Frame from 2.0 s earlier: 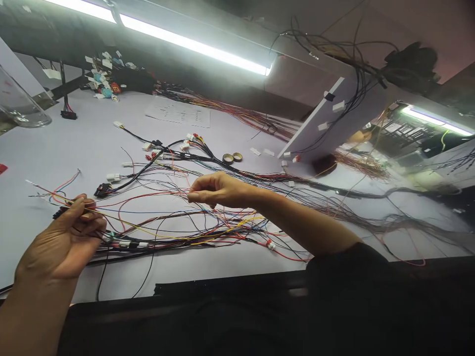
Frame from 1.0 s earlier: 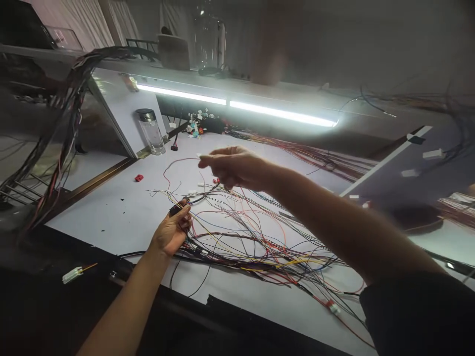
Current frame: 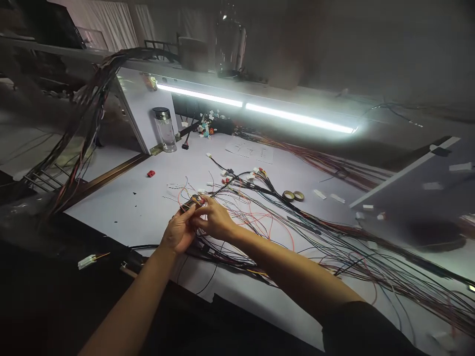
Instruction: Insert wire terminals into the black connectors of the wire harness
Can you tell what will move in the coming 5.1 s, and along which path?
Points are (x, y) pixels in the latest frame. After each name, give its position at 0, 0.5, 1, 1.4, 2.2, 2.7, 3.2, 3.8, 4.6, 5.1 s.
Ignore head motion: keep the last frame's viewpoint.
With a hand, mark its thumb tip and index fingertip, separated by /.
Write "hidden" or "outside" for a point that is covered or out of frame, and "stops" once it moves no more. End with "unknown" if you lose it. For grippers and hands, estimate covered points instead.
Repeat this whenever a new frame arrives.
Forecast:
black harness connector: (187, 206) (191, 206) (190, 211) (185, 215) (179, 224) (207, 242) (182, 222) (188, 225) stops
bunch of thin colored wires with terminals: (194, 200) (197, 201) (197, 205) (227, 191) (233, 200) (206, 205) (222, 216) (219, 223) (207, 230) (208, 232)
left hand: (194, 205)/(197, 197) (196, 210)/(201, 196) (198, 217)/(199, 201) (187, 220)/(192, 209) (174, 221)/(184, 214) (205, 239)/(215, 234) (190, 222)/(190, 214) (200, 223)/(196, 215) (184, 219)/(201, 213) (186, 220)/(207, 216)
right hand: (192, 222)/(190, 220) (194, 214)/(198, 197) (196, 215)/(196, 206) (219, 191)/(219, 188) (224, 198)/(221, 206) (199, 202)/(196, 206) (209, 220)/(212, 228) (209, 227)/(209, 231) (197, 233)/(197, 242) (197, 234)/(199, 244)

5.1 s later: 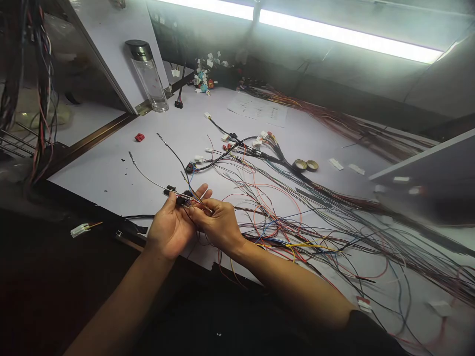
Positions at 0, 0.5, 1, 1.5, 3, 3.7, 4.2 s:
black harness connector: (183, 199) (188, 199) (192, 201) (194, 200) (197, 201) (197, 205) (199, 205)
bunch of thin colored wires with terminals: (203, 205) (208, 203) (207, 204) (205, 206) (205, 212) (202, 225) (204, 226)
left hand: (176, 191)/(202, 187) (180, 192)/(206, 188) (185, 195)/(197, 190) (187, 201)/(196, 194) (191, 201)/(196, 197) (187, 198)/(198, 197) (188, 198)/(200, 198)
right hand: (189, 208)/(193, 218) (193, 205)/(195, 215) (197, 205)/(197, 216) (199, 209)/(197, 208) (200, 212)/(198, 211) (200, 224)/(196, 226) (202, 226)/(201, 233)

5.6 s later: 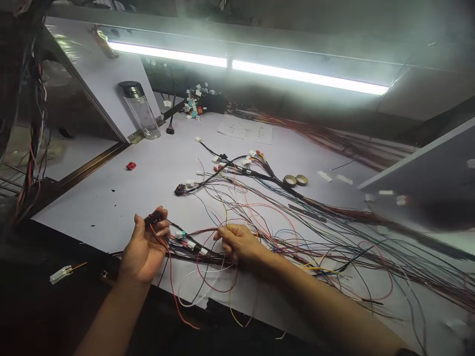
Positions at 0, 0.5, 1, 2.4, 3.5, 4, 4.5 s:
black harness connector: (153, 219) (169, 213) (176, 218) (151, 211) (176, 211) (177, 210) (182, 211)
bunch of thin colored wires with terminals: (226, 231) (226, 231) (250, 210) (197, 162) (197, 178) (191, 182) (198, 180)
left hand: (139, 217)/(160, 209) (178, 214)/(179, 208) (196, 216)/(188, 212) (181, 200)/(170, 192) (203, 207)/(184, 204) (199, 204)/(195, 205) (207, 208)/(200, 206)
right hand: (218, 224)/(216, 238) (219, 229)/(216, 242) (240, 202)/(236, 212) (175, 155)/(178, 168) (181, 189)/(185, 187) (179, 185)/(171, 188) (184, 176)/(181, 180)

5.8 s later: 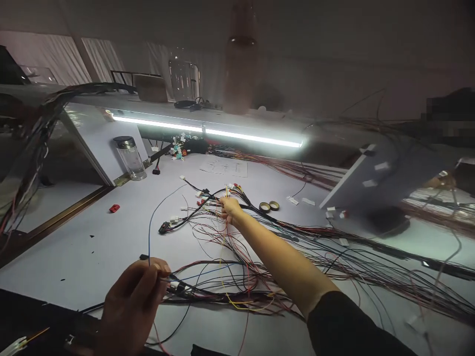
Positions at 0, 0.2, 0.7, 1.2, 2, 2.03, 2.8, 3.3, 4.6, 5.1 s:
black harness connector: (145, 277) (168, 269) (167, 266) (151, 255) (159, 258) (159, 257) (150, 258) (154, 261) (167, 260) (171, 262)
bunch of thin colored wires with terminals: (209, 212) (212, 211) (207, 205) (193, 236) (195, 244) (196, 243) (175, 260) (173, 262) (182, 264) (176, 270)
left hand: (159, 261)/(156, 269) (188, 261)/(187, 265) (189, 254)/(188, 247) (171, 240)/(171, 246) (180, 245)/(177, 250) (180, 245)/(177, 250) (136, 249)/(150, 250) (139, 251)/(154, 251) (151, 256)/(172, 249) (156, 258)/(172, 253)

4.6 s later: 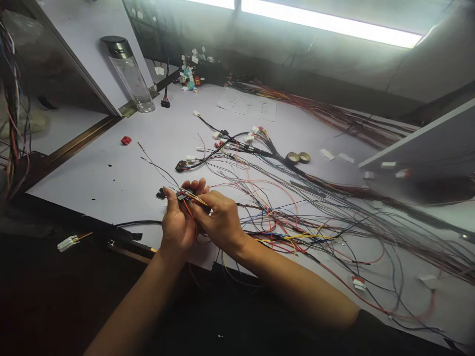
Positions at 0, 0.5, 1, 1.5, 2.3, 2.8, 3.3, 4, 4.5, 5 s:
black harness connector: (183, 196) (188, 198) (188, 195) (187, 195) (184, 197) (186, 201) stops
left hand: (165, 190)/(187, 186) (171, 192)/(188, 189) (171, 191)/(187, 189) (169, 191)/(185, 188) (164, 192)/(183, 190) (169, 194)/(189, 193) (171, 196)/(187, 194) (181, 195)/(193, 191) stops
right hand: (190, 204)/(189, 206) (191, 204)/(188, 206) (192, 203)/(191, 206) (195, 204)/(194, 206) (193, 205)/(193, 217) (192, 205)/(190, 216) (194, 208)/(191, 211) stops

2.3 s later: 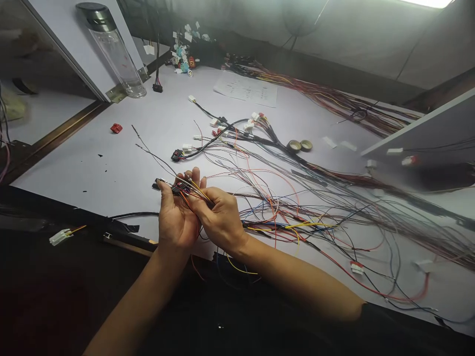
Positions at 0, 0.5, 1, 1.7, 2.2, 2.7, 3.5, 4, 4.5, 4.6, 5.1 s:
black harness connector: (180, 187) (183, 191) (184, 191) (187, 189) (189, 190) (186, 190) (177, 171) (176, 163) (175, 158) (175, 160) (166, 168)
bunch of thin colored wires with terminals: (200, 193) (202, 195) (201, 198) (203, 194) (201, 196) (199, 194) (187, 184) (196, 188) (197, 188) (197, 190) (191, 200)
left hand: (159, 182)/(179, 179) (164, 184)/(185, 183) (166, 186)/(183, 184) (177, 185)/(190, 180) (178, 188)/(189, 183) (176, 188)/(188, 180) (159, 170)/(178, 160) (161, 160)/(175, 154) (162, 157)/(175, 153) (168, 162)/(178, 156) (166, 170)/(168, 168)
right hand: (191, 196)/(191, 207) (190, 195)/(188, 206) (191, 198)/(188, 202) (195, 195)/(194, 201) (193, 196)/(190, 200) (192, 197)/(191, 199) (175, 186)/(185, 204) (195, 191)/(192, 209) (193, 191)/(195, 216) (193, 191)/(196, 218) (193, 206)/(201, 230)

